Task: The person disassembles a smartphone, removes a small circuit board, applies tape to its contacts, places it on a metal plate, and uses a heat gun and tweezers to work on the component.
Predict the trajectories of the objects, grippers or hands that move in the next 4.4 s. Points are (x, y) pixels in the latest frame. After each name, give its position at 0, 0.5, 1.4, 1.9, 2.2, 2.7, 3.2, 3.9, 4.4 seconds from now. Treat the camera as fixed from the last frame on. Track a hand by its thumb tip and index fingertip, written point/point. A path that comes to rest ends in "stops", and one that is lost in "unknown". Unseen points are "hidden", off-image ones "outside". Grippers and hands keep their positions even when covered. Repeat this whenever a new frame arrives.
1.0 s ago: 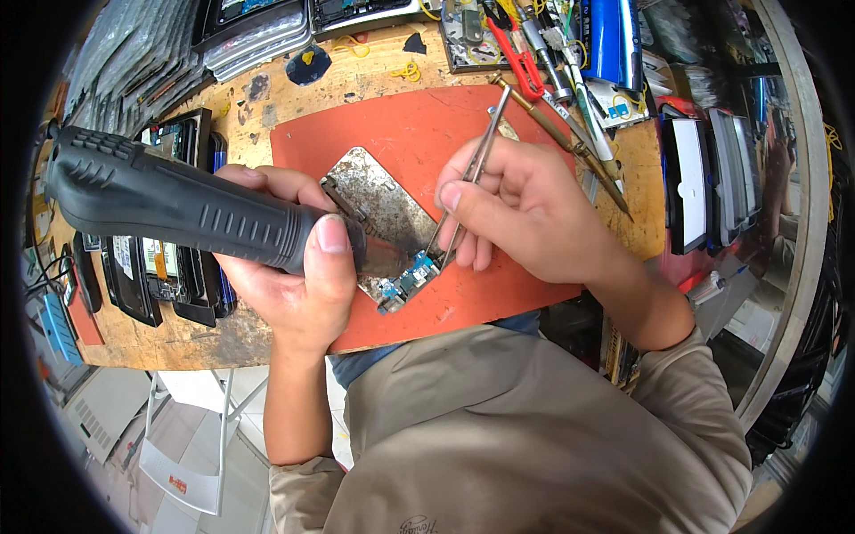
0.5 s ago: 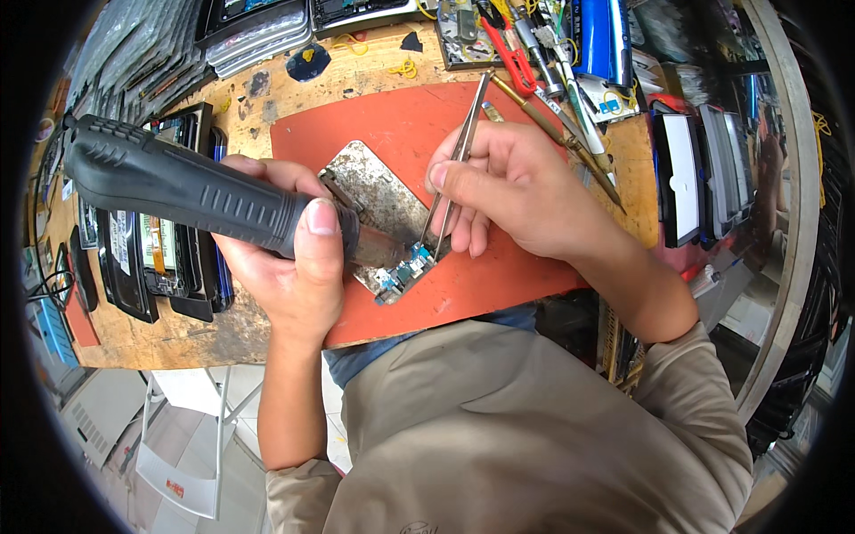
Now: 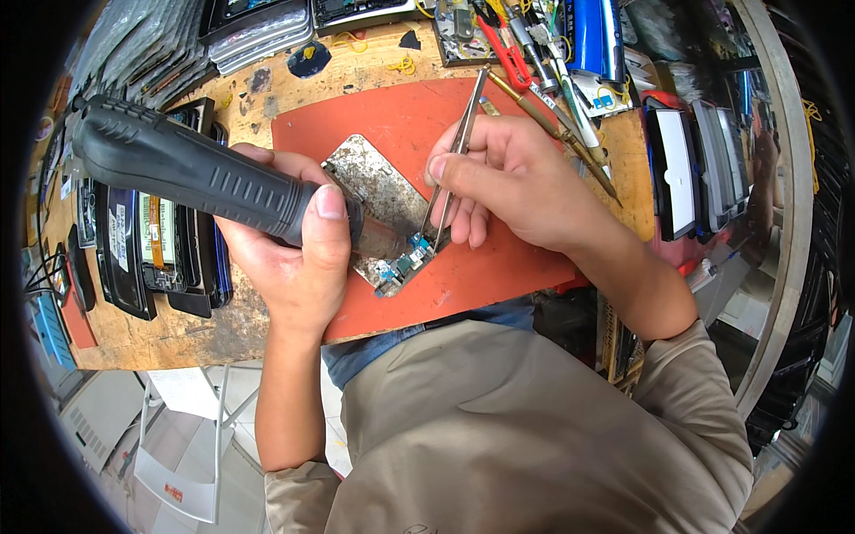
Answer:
metal tweezers: (456, 158) (457, 157) (461, 159) (466, 162) (462, 158) (468, 166) (492, 189) (486, 177) (498, 193)
right hand: (428, 164)/(423, 175) (428, 165)/(426, 176) (431, 170)/(429, 180) (434, 165)/(432, 181) (431, 164)/(430, 180) (438, 172)/(435, 184) (466, 187)/(453, 197) (455, 186)/(446, 190) (448, 214)/(452, 209)

